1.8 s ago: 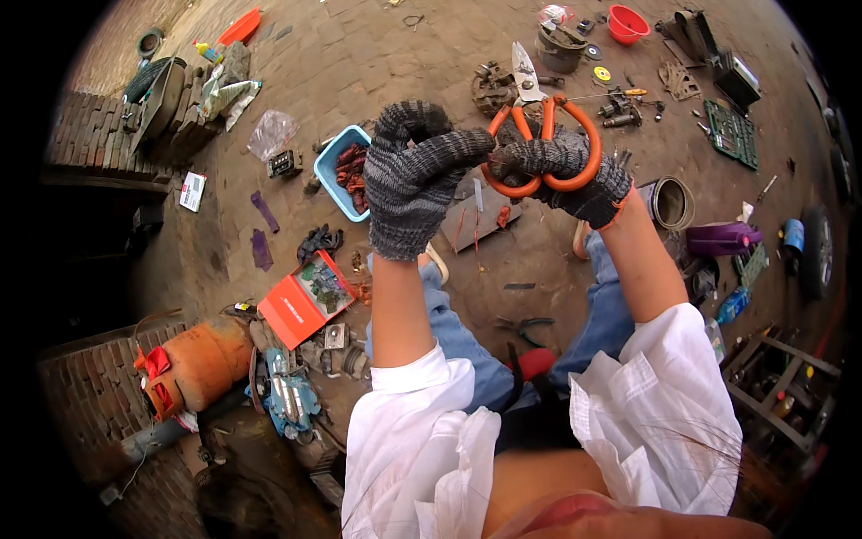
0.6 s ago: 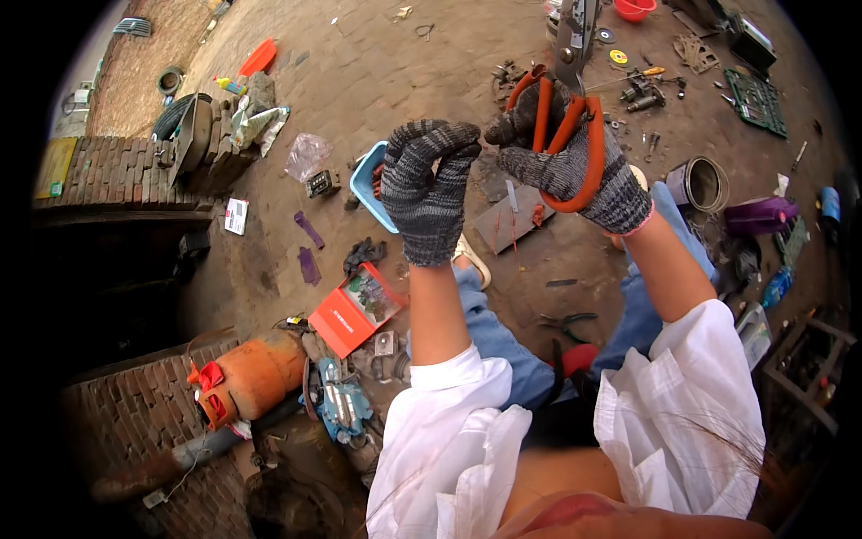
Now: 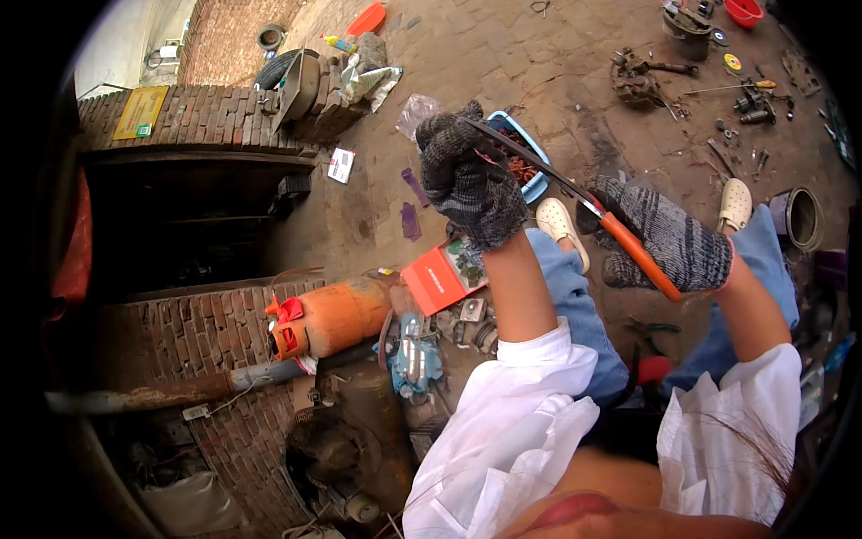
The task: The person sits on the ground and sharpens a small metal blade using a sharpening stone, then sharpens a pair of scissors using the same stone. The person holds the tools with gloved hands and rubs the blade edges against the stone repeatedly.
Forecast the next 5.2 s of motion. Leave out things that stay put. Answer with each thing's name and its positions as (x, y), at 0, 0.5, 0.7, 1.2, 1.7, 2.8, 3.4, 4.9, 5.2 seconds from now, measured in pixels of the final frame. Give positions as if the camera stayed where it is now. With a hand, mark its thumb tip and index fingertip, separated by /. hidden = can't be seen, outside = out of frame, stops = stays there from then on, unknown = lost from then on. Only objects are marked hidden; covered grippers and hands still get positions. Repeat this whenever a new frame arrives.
orange-handled scissors: (582, 199) (575, 213) (575, 212) (570, 213) (578, 196) (564, 159) (569, 161) (675, 105) (673, 96)
thin copper wire: hidden hidden hidden hidden hidden (545, 84) hidden (579, 99) (571, 94)
left hand: (477, 159)/(462, 133) (461, 158)/(445, 134) (461, 155)/(438, 133) (453, 162)/(428, 143) (473, 140)/(457, 123) (481, 129)/(485, 114) (498, 124)/(503, 114) (560, 130)/(544, 115) (555, 131)/(544, 118)
right hand: (603, 261)/(594, 206) (607, 274)/(596, 242) (604, 272)/(596, 245) (590, 263)/(588, 255) (587, 239)/(597, 221) (577, 202)/(595, 154) (584, 208)/(599, 159) (593, 194)/(599, 127) (589, 186)/(613, 129)

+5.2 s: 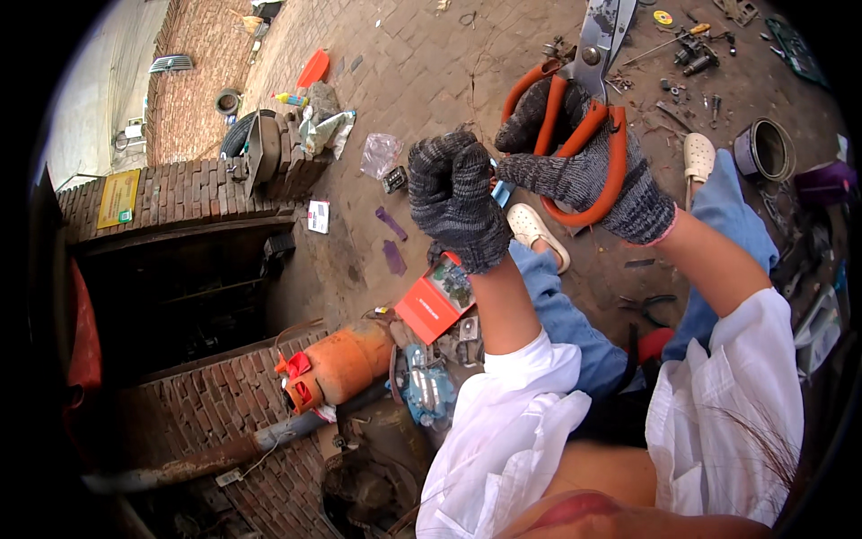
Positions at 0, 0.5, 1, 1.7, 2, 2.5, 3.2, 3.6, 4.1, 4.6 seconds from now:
orange-handled scissors: (587, 75) (600, 66) (607, 56) (618, 47) (608, 54) (580, 69) (590, 49) (534, 94) (549, 64) (550, 74)
thin copper wire: (475, 110) (497, 130) (507, 138) (489, 132) (483, 119) (474, 101) hidden hidden hidden (509, 89)
left hand: (469, 151)/(456, 141) (498, 145)/(476, 133) (503, 157)/(485, 144) (491, 156)/(476, 138) (500, 161)/(488, 134) (488, 137)/(471, 129) (544, 136)/(533, 120) (573, 152)/(536, 92) (542, 149)/(508, 104) (556, 134)/(547, 112)
right hand: (527, 189)/(536, 127) (535, 169)/(523, 116) (543, 167)/(519, 122) (541, 129)/(529, 88) (533, 117)/(528, 77) (526, 147)/(528, 114) (553, 116)/(560, 64) (553, 119)/(549, 86) (557, 129)/(556, 87) (569, 106)/(567, 48)

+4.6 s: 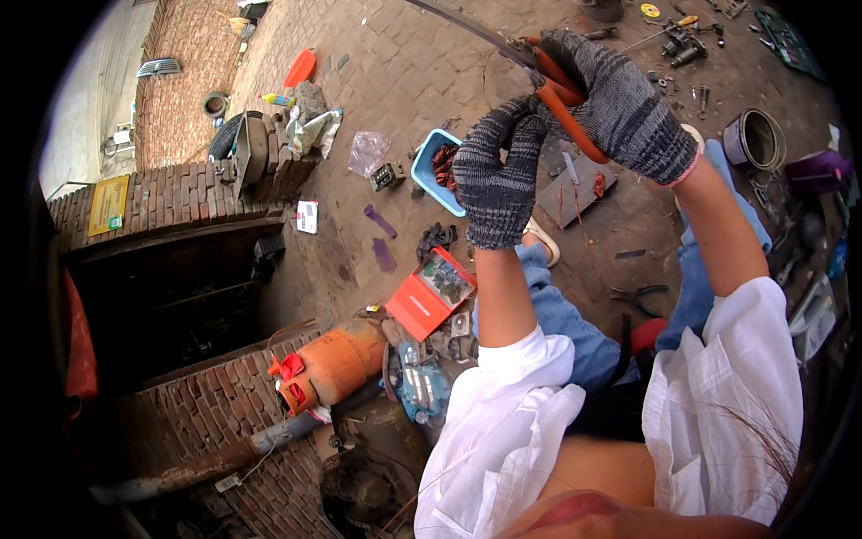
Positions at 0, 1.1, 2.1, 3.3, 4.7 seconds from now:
orange-handled scissors: (529, 66) (499, 118) (501, 114) (498, 112) (494, 133)
thin copper wire: (488, 84) hidden (397, 102) hidden (420, 74)
left hand: (536, 127)/(527, 105) (458, 138)/(443, 127) (457, 134)/(437, 122) (457, 136)/(435, 121) (433, 147)/(409, 136)
right hand: (549, 98)/(546, 39) (528, 144)/(516, 80) (528, 143)/(520, 85) (517, 146)/(519, 96) (522, 167)/(514, 140)

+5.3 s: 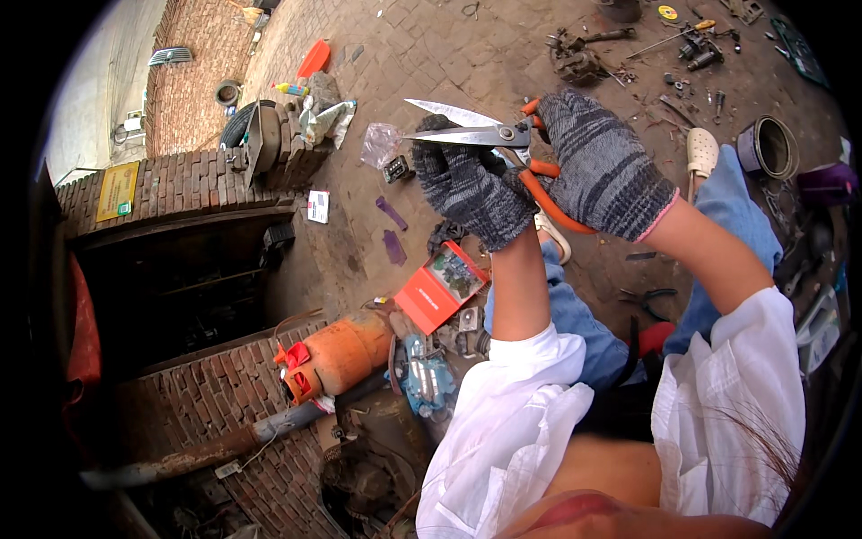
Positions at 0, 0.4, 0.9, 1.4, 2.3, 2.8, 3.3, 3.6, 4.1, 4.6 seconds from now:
orange-handled scissors: (512, 136) (519, 133) (532, 107) (563, 66) (573, 58) (551, 77) (598, 61) (605, 49) (594, 62) (588, 72)
left hand: (462, 131)/(441, 118) (465, 129)/(449, 116) (469, 116)/(459, 103) (503, 112)/(490, 101) (509, 116)/(495, 106) (525, 113)/(520, 102) (539, 126)/(528, 102) (550, 118)/(554, 105) (520, 105)/(526, 86) (545, 108)/(538, 93)
right hand: (537, 164)/(540, 115) (538, 166)/(542, 121) (531, 140)/(542, 109) (533, 126)/(537, 93) (543, 107)/(548, 76) (544, 110)/(548, 49) (553, 116)/(552, 66) (563, 115)/(554, 77) (554, 99)/(557, 68) (560, 89)/(571, 65)

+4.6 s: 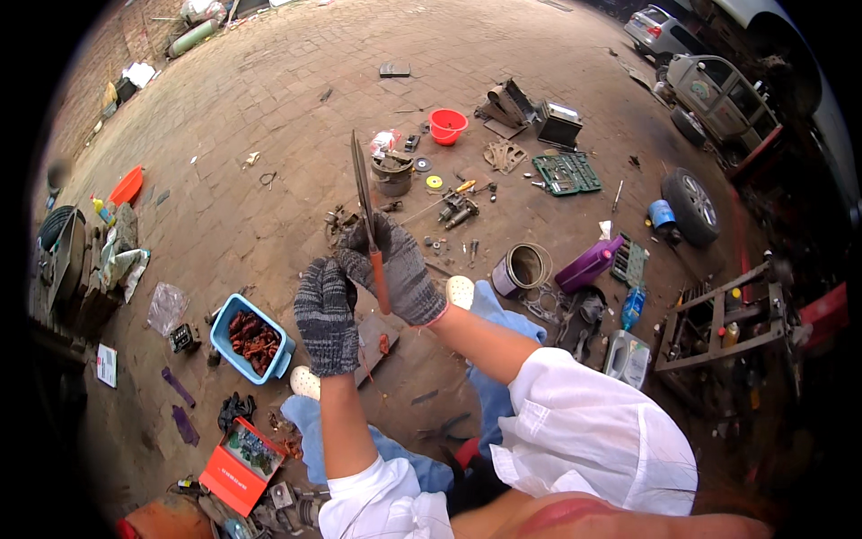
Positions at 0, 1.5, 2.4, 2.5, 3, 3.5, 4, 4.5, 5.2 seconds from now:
orange-handled scissors: (372, 240) (332, 272) (334, 271) (332, 273) (345, 264) (337, 290) (337, 288) (337, 299) (329, 302)
thin copper wire: hidden (250, 263) (279, 261) (282, 261) (298, 260) hidden hidden hidden hidden
left hand: (336, 272)/(330, 259) (294, 291)/(278, 277) (303, 295)/(283, 278) (299, 295)/(279, 279) (298, 297)/(284, 276) (289, 318)/(274, 295) (289, 316)/(273, 294) (286, 332)/(273, 305) (281, 334)/(261, 308)
right hand: (349, 256)/(359, 235) (345, 301)/(350, 249) (340, 303)/(347, 252) (340, 306)/(343, 254) (351, 295)/(340, 244) (359, 326)/(346, 243) (359, 318)/(349, 260) (364, 336)/(349, 261) (356, 324)/(345, 271)

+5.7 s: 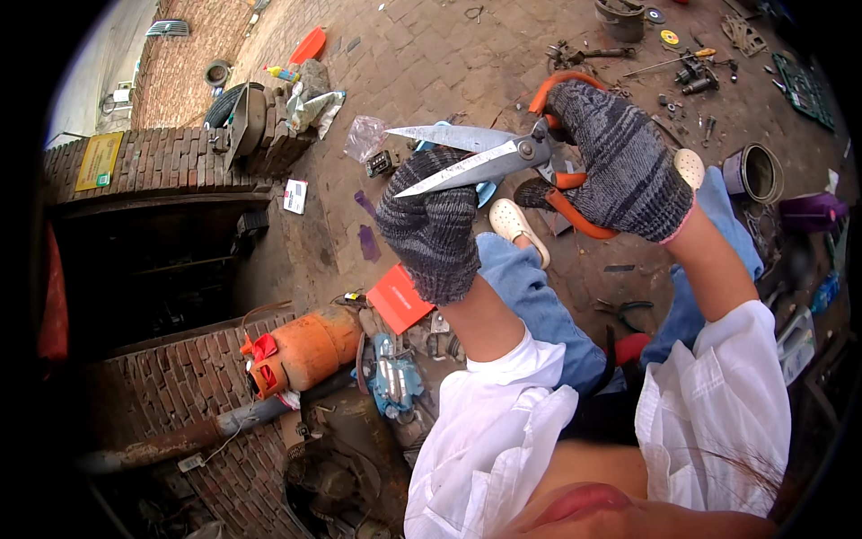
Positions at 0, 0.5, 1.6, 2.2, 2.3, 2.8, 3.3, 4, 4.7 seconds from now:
orange-handled scissors: (529, 150) (527, 151) (530, 153) (525, 151) (525, 150) (556, 128) (583, 79) (612, 71) (621, 80)
thin copper wire: hidden hidden hidden hidden hidden (462, 145) (480, 106) hidden hidden
left hand: (458, 178)/(439, 152) (444, 173)/(435, 145) (469, 178)/(445, 151) (454, 180)/(436, 154) (448, 176)/(435, 153) (450, 162)/(446, 146) (488, 151)/(484, 129) (513, 141)/(503, 121) (525, 137)/(523, 119)
right hand: (558, 190)/(544, 99) (561, 193)/(546, 117) (563, 188)/(547, 122) (557, 186)/(547, 117) (553, 181)/(547, 114) (540, 184)/(536, 139) (544, 145)/(532, 100) (549, 134)/(545, 113) (560, 135)/(557, 81)

